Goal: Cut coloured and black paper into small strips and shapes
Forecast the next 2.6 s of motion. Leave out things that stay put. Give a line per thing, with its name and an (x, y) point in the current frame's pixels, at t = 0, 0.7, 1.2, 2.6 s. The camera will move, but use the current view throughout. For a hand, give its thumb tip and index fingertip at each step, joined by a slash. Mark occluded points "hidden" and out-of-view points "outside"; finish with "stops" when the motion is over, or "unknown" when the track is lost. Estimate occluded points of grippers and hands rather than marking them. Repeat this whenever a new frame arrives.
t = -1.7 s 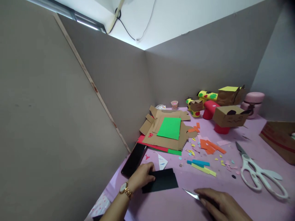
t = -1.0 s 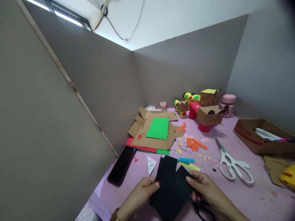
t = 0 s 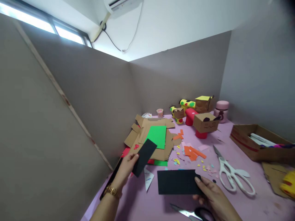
wide black paper rectangle: (178, 182) (194, 170) (197, 168) outside
left hand: (142, 153)/(141, 156) (196, 170)/(195, 173) (196, 185)/(203, 185) outside
right hand: (191, 178)/(192, 182) (202, 174)/(202, 184) (202, 171)/(202, 178) outside

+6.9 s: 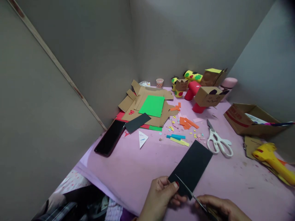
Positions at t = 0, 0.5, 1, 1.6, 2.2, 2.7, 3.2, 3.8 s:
wide black paper rectangle: (192, 168) (185, 173) (189, 167) stops
small black paper strip: hidden hidden (172, 180) (178, 184) (168, 199) (161, 172) (161, 175) (160, 175)
left hand: (180, 181)/(180, 190) (179, 182)/(178, 192) (171, 176)/(172, 187) (179, 185)/(178, 197) (162, 202)/(167, 202) (156, 178)/(160, 177) (155, 178)/(158, 180) (153, 175)/(154, 179)

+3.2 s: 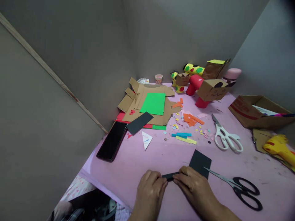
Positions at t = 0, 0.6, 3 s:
small black paper strip: (170, 177) (169, 176) (188, 174)
left hand: (164, 181)/(167, 183) (162, 178)/(163, 181) (192, 175)/(183, 174)
right hand: (176, 178)/(173, 180) (175, 174)/(176, 180) (194, 175)/(189, 179)

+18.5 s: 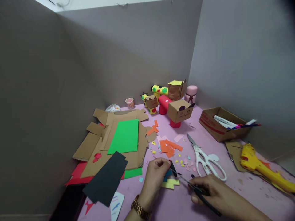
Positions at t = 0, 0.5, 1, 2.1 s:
small black paper strip: (173, 169) (173, 169) (171, 165) (189, 181)
black-handled scissors: (195, 188) (194, 188) (194, 187) (211, 172)
left hand: (173, 161)/(172, 168) (173, 162)/(172, 169) (170, 160)/(170, 166) (189, 179)/(184, 181)
right hand: (194, 199)/(198, 203) (195, 200)/(200, 205) (197, 202)/(197, 203) (197, 180)/(196, 164)

